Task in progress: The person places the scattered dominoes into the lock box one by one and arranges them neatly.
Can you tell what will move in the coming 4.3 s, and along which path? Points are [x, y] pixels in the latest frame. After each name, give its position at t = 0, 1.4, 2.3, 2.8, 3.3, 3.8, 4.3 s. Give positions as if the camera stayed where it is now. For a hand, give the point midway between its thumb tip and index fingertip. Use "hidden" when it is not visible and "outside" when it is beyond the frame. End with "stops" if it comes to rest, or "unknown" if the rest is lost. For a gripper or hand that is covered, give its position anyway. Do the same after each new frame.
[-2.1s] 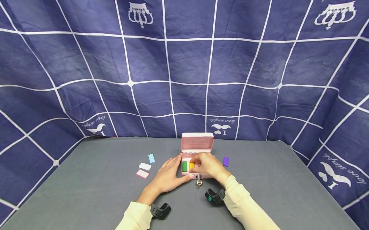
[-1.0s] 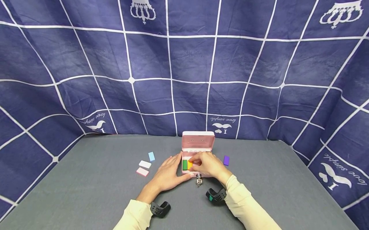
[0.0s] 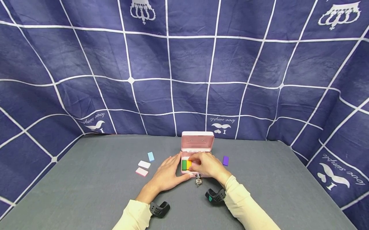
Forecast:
right hand: [187, 166] [200, 159] [207, 156] [211, 154] [214, 152] [217, 152] [219, 154]

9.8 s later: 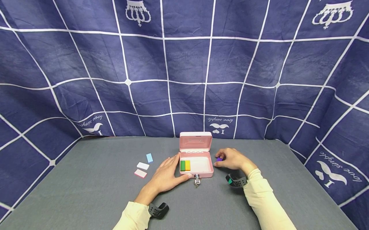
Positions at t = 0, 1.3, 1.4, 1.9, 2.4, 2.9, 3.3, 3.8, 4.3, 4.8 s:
purple domino: [219, 160] [214, 154] [213, 154] [208, 154] [200, 156] [196, 160] [194, 164] stops
right hand: [214, 163] [210, 156] [209, 156] [203, 157] [197, 160] [191, 164] [189, 167] stops

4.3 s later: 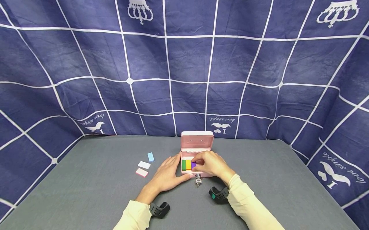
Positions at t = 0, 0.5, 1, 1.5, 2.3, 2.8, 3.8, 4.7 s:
right hand: [190, 168] [191, 167] [190, 166] [191, 165] [200, 162] [204, 160] stops

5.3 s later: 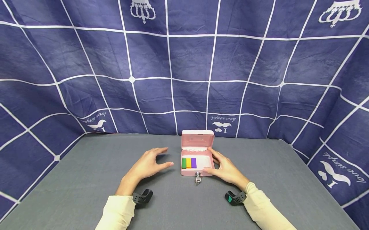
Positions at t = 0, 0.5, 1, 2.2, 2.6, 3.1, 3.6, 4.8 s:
left hand: [167, 158] [156, 155] [148, 155] [142, 166] [144, 166] [144, 169] [145, 165] [140, 166]

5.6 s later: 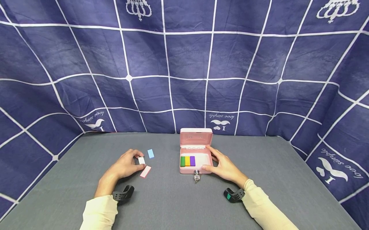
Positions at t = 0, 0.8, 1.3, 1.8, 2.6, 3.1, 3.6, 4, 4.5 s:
white domino: [141, 160] [145, 158] [148, 155] [151, 154] [162, 157] [167, 156] [169, 155] [172, 157] [172, 157]
left hand: [140, 164] [143, 161] [146, 158] [150, 156] [161, 159] [166, 160] [168, 159] [172, 161] [171, 162]

